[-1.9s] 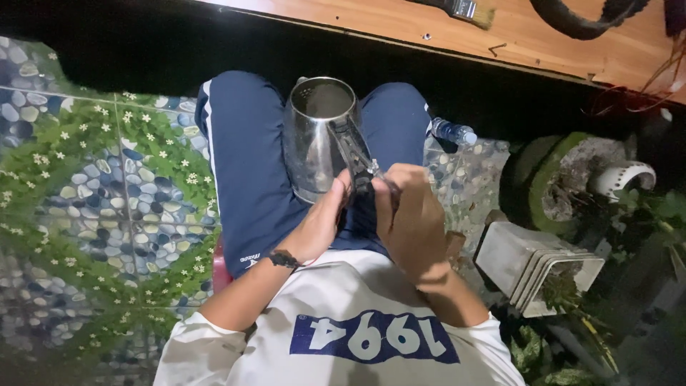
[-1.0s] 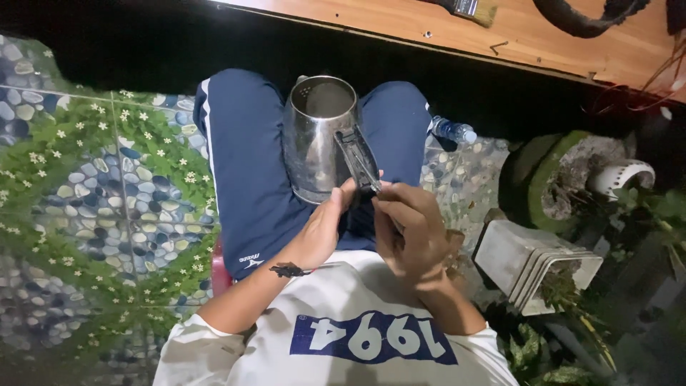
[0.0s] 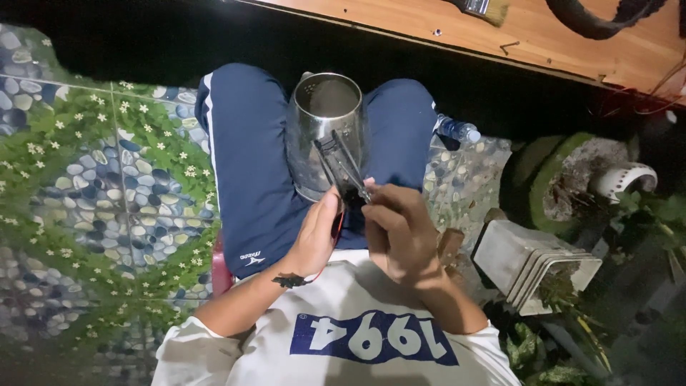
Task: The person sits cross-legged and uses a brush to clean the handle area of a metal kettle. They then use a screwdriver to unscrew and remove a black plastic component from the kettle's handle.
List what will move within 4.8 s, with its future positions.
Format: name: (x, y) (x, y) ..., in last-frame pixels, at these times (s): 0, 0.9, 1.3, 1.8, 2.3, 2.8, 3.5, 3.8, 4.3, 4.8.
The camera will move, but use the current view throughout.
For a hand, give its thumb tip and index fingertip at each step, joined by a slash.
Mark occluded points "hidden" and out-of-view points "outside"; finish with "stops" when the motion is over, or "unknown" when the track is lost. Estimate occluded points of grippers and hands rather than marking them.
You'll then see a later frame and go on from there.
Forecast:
clear-handled screwdriver: (369, 196) (380, 189) (379, 188) (432, 201) (387, 156) (386, 155) (369, 126) (373, 128) stops
small black plastic piece: (328, 146) (334, 140) (335, 140) (333, 143) (336, 150) (334, 154) (337, 151) (340, 149) stops
left hand: (322, 197)/(348, 181) (335, 190)/(364, 169) (327, 192)/(353, 172) (356, 181)/(375, 195) (346, 195)/(353, 221) (342, 191)/(344, 231) (348, 190)/(347, 234) (350, 187)/(346, 232) (354, 188)/(350, 228) (355, 187)/(343, 225)
right hand: (369, 208)/(364, 206) (376, 194)/(381, 193) (377, 197)/(380, 196) (443, 184)/(451, 188) (364, 153)/(355, 142) (348, 165)/(346, 139) (346, 150)/(337, 152) (347, 150)/(340, 156) (346, 152)/(348, 157) (354, 163)/(354, 150)

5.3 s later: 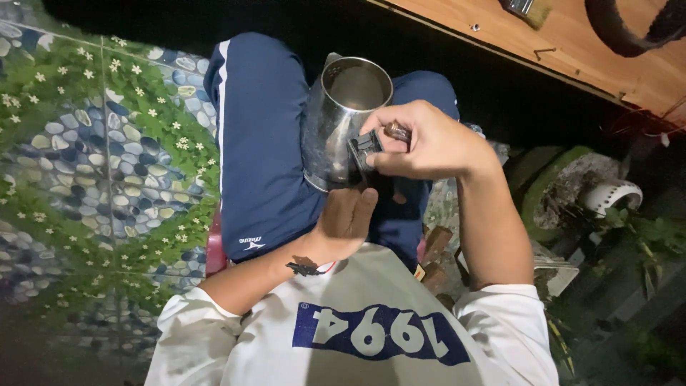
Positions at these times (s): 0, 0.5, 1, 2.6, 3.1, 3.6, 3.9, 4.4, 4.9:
steel kettle with black handle: (344, 127) (342, 126) (344, 129) (341, 129) (339, 130) (344, 125) (348, 132) (342, 170) (332, 194)
clear-handled screwdriver: (396, 132) (398, 127) hidden (456, 80) (437, 131) (423, 168) (416, 186) (394, 210) (415, 258)
small black plastic piece: (367, 143) (366, 138) (362, 145) (424, 80) hidden hidden hidden hidden hidden
left hand: (374, 185)/(359, 222) (369, 180)/(358, 219) (364, 179)/(356, 214) (360, 178)/(368, 209) (371, 178)/(392, 203) (350, 158)/(346, 183) (304, 139)/(308, 161) (322, 204)/(333, 190) (365, 211)/(367, 190)
right hand: (371, 160)/(375, 154) (365, 160)/(371, 123) (377, 149)/(389, 172) (400, 77)/(398, 81) unknown

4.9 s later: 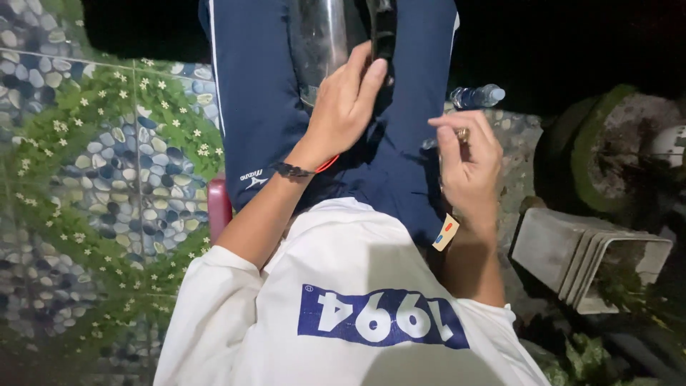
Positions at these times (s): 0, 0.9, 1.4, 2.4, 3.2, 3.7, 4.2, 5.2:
steel kettle with black handle: (338, 45) (351, 57) (344, 58) (350, 28) outside outside outside (357, 9)
clear-handled screwdriver: (448, 138) (410, 130) (409, 130) (424, 106) (443, 86) (429, 73) (423, 66) (418, 61)
left hand: (378, 66)/(381, 63) (415, 53)/(402, 79) (405, 45)/(397, 87) outside/(408, 42) outside outside outside outside/(372, 16)
right hand: (445, 126)/(432, 124) (415, 132)/(411, 125) (416, 135)/(413, 127) (430, 109)/(432, 102) (456, 87)/(454, 84) (430, 68)/(434, 67) (423, 59)/(427, 60) (408, 53)/(421, 58)

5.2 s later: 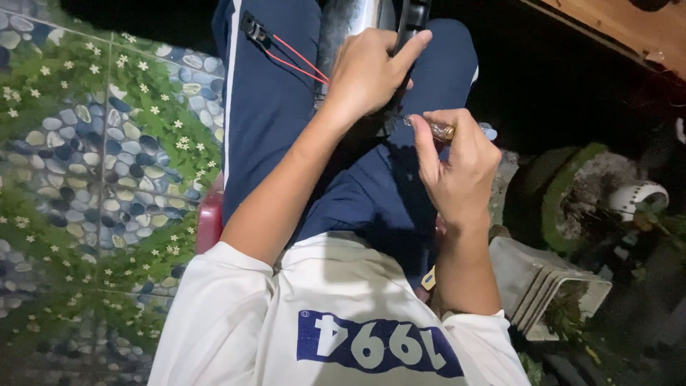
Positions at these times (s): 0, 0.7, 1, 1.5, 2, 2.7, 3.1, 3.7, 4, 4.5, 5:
steel kettle with black handle: (367, 59) (361, 63) (361, 64) (360, 63) (361, 65) (358, 65) (355, 67) (360, 63) (359, 64) (364, 58) (380, 23)
clear-handled screwdriver: (427, 127) (428, 123) (422, 126) (424, 125) (417, 127) (427, 120) (414, 126) (410, 127) (412, 125) (414, 125) (412, 106)
left hand: (428, 34)/(382, 70) (417, 32)/(399, 78) (417, 32)/(403, 80) (416, 33)/(399, 79) (416, 33)/(400, 81) (414, 33)/(401, 88) (411, 36)/(398, 82) (414, 34)/(401, 84) (415, 38)/(396, 80) (417, 38)/(399, 80) (423, 6)/(413, 65)
right hand: (418, 118)/(430, 124) (425, 119)/(435, 118) (419, 125)/(429, 125) (422, 123)/(442, 130) (412, 130)/(428, 128) (414, 124)/(449, 116) (415, 133)/(433, 131) (413, 130)/(426, 134) (417, 129)/(438, 130) (416, 132)/(430, 127) (409, 112)/(430, 115)

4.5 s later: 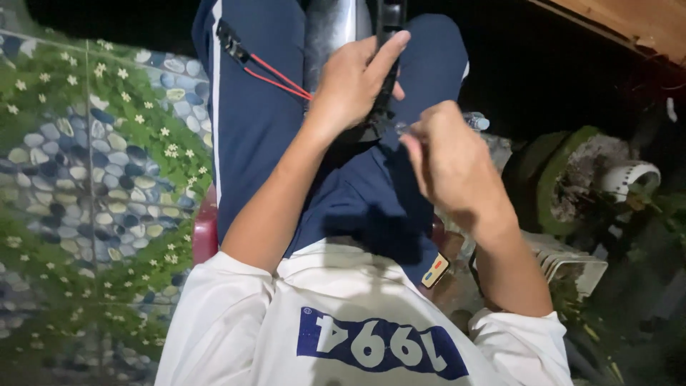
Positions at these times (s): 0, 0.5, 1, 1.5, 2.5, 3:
steel kettle with black handle: (349, 62) (366, 27) (329, 21) (345, 58) (361, 64) (366, 56)
clear-handled screwdriver: (405, 130) (403, 113) hidden hidden (418, 137) (454, 137)
left hand: (403, 39)/(387, 82) (407, 8)/(401, 69) outside/(376, 41) (392, 29)/(379, 66) (413, 31)/(396, 88) (404, 14)/(401, 78)
right hand: (408, 137)/(422, 131) (399, 119)/(421, 121) (381, 107)/(398, 99) (389, 135)/(396, 137) (417, 139)/(417, 134) (429, 133)/(446, 120)

